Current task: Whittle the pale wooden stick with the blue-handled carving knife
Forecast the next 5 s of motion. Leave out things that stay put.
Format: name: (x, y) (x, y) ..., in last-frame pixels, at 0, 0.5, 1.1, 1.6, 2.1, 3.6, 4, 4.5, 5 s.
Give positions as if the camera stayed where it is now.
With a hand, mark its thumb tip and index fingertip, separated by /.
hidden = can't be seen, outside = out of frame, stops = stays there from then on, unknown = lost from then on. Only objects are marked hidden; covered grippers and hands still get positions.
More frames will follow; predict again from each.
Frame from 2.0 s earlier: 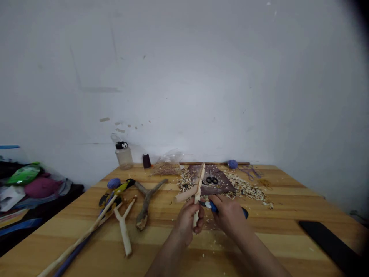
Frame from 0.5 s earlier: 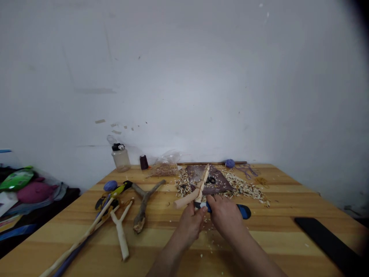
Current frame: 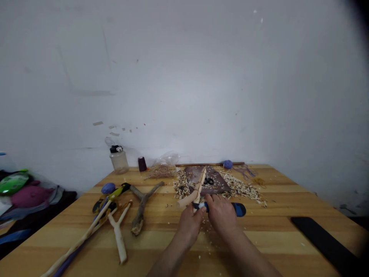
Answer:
left hand: (206, 208)/(205, 203) (207, 208)/(204, 207) (197, 211)/(199, 211) (200, 210)/(199, 216) (199, 212)/(201, 208) (203, 207)/(201, 201) (202, 207)/(200, 203) (202, 207)/(199, 206) (204, 208)/(204, 207)
right hand: (210, 203)/(209, 202) (210, 202)/(207, 198) (205, 207)/(206, 208) (205, 207)/(209, 210) (203, 205)/(207, 211) (212, 206)/(208, 203) (211, 206)/(208, 205) (211, 204)/(208, 203) (211, 202)/(207, 198)

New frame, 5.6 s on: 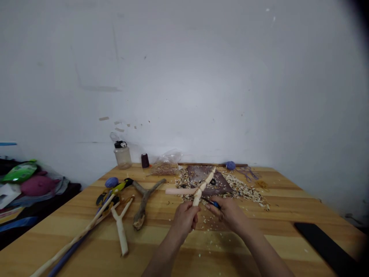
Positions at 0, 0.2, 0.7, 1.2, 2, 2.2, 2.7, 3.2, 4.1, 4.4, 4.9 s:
pale forked wooden stick with carved notches: (198, 192) (201, 194) (204, 196) (206, 197) (202, 194) (202, 193) (202, 192) (200, 192) stops
left hand: (198, 208)/(199, 211) (199, 209)/(200, 213) (200, 210)/(201, 212) (202, 212)/(203, 209) (205, 209)/(205, 203) (206, 207)/(206, 205) (205, 205)/(205, 208) (202, 204)/(203, 207) (201, 205)/(201, 205) (200, 206)/(199, 206) (200, 205)/(197, 208)
right hand: (208, 205)/(211, 211) (207, 206)/(209, 209) (207, 208)/(206, 209) (206, 209)/(210, 217) (206, 202)/(205, 206) (205, 203)/(204, 205) (206, 201)/(205, 203) (214, 207)/(207, 202) (214, 204)/(209, 201) stops

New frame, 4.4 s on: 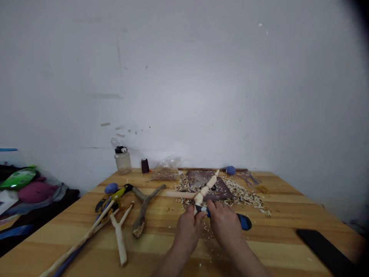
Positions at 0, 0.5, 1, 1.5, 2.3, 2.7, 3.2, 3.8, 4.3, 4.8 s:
left hand: (200, 212)/(200, 212) (200, 211)/(198, 214) (207, 215)/(203, 213) (201, 208)/(202, 209) (204, 211)/(203, 205) (202, 212)/(202, 210) (200, 211)/(199, 213) (203, 215)/(203, 215) (202, 216)/(204, 220) (199, 216)/(198, 217)
right hand: (214, 210)/(210, 207) (214, 209)/(211, 207) (214, 212)/(209, 208) (213, 209)/(207, 206) (216, 211)/(210, 208) (214, 212)/(209, 210) (213, 210)/(209, 205) (209, 216)/(207, 216) stops

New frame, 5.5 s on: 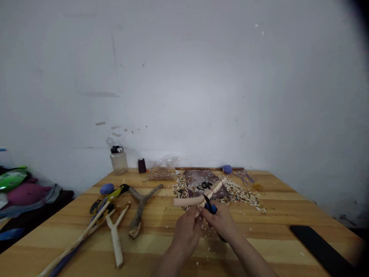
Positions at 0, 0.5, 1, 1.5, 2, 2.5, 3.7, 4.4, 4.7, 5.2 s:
pale forked wooden stick with carved notches: (202, 199) (198, 198) (197, 197) (196, 197) (196, 197) (195, 197) (195, 197) (196, 197) stops
right hand: (203, 210)/(205, 215) (210, 213)/(205, 206) (210, 211)/(205, 203) (210, 212)/(205, 205) (210, 213)/(205, 206) (210, 211)/(205, 204) (209, 209)/(204, 204) (213, 211)/(206, 206) (213, 210)/(206, 204) (212, 208)/(207, 203)

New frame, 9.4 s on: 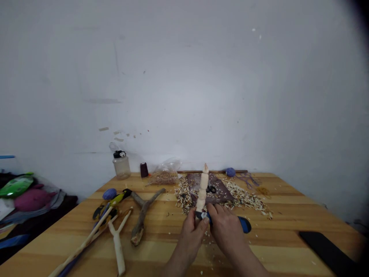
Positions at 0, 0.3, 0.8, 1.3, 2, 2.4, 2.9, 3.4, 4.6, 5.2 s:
pale forked wooden stick with carved notches: (201, 202) (200, 201) (199, 201) (198, 200) (198, 201) (197, 201) (198, 202) (197, 201) (189, 200) (188, 202)
left hand: (207, 217)/(204, 210) (206, 216)/(203, 212) (203, 215)/(202, 213) (209, 221)/(202, 209) (208, 219)/(203, 213) (208, 219)/(203, 213) (206, 217)/(204, 212) (208, 217)/(205, 215) (188, 204)/(191, 215) (191, 207)/(191, 213)

